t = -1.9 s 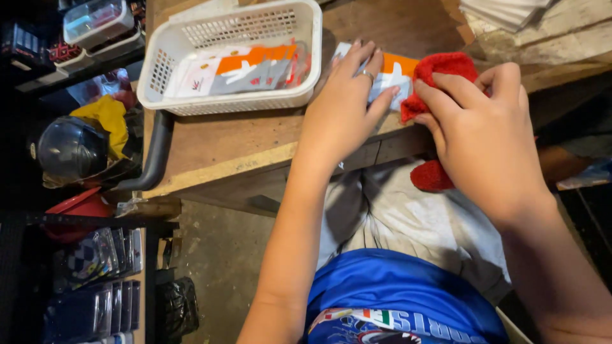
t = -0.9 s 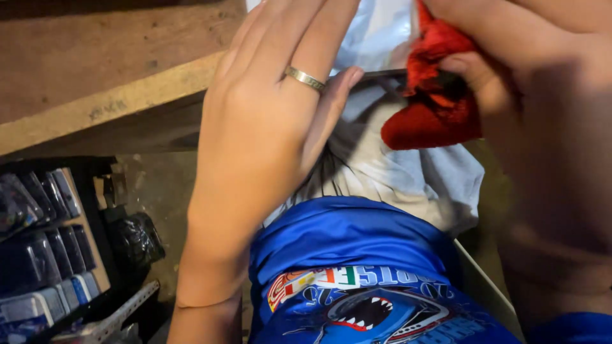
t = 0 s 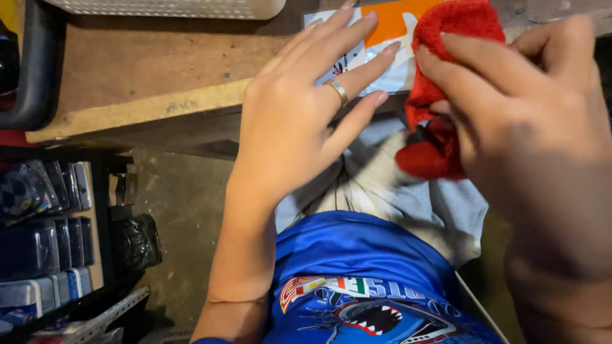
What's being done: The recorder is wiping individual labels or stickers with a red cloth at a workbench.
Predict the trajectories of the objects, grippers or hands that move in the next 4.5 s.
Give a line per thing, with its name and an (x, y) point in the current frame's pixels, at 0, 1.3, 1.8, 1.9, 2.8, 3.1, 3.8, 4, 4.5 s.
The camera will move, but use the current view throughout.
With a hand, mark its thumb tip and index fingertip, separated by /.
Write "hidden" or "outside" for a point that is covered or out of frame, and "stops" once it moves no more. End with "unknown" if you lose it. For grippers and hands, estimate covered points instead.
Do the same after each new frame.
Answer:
red cloth: (442, 81) (453, 85) (467, 82) (444, 97) (473, 100) (459, 106) (467, 92) (455, 91) (463, 87)
orange, white and grey label packet: (382, 46) (383, 52) (384, 40) (387, 30) (398, 25) (406, 56) (417, 23) stops
left hand: (380, 97)/(391, 55) (389, 86)/(390, 50) (384, 80)/(381, 51) (393, 59)/outside (388, 60)/outside (362, 48)/outside (411, 17)/outside (410, 28)/outside outside
right hand: (448, 98)/(425, 48) (453, 97)/(437, 46) (484, 74)/(446, 65) (449, 81)/(433, 31) (506, 74)/(476, 18) (522, 27)/outside outside (469, 23)/outside outside

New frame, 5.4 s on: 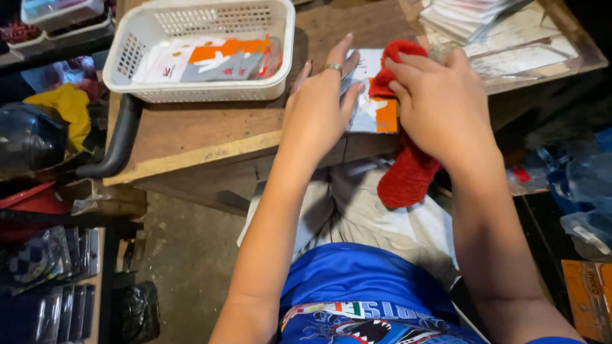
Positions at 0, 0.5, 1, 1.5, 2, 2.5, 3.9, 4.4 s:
red cloth: (406, 143) (398, 135) (411, 142) (425, 150) (416, 147) (381, 156) (412, 138) (426, 161)
left hand: (357, 88)/(346, 37) (355, 88)/(337, 29) (356, 89)/(332, 27) (354, 87)/(330, 24) (357, 90)/(337, 26) (355, 92)/(335, 31) (354, 92)/(338, 32) (356, 95)/(345, 38)
right hand: (400, 84)/(389, 61) (401, 105)/(394, 79) (425, 128)/(399, 100) (442, 109)/(408, 97) (424, 103)/(396, 87) (394, 135)/(387, 107) (399, 64)/(385, 45) (437, 110)/(419, 93)

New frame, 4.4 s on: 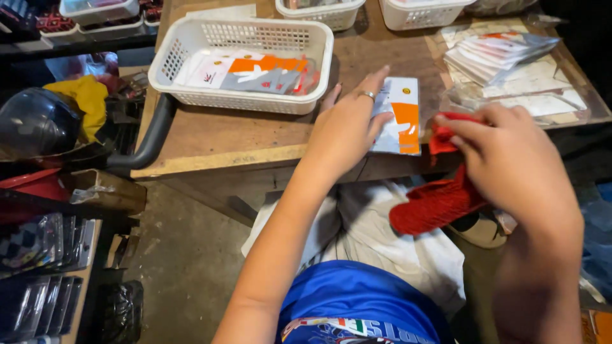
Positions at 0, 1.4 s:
red cloth: (445, 186) (438, 144)
orange, white and grey label packet: (395, 116) (383, 99)
left hand: (385, 119)/(382, 67) (387, 106)/(381, 90)
right hand: (460, 141)/(444, 124) (448, 138)/(418, 109)

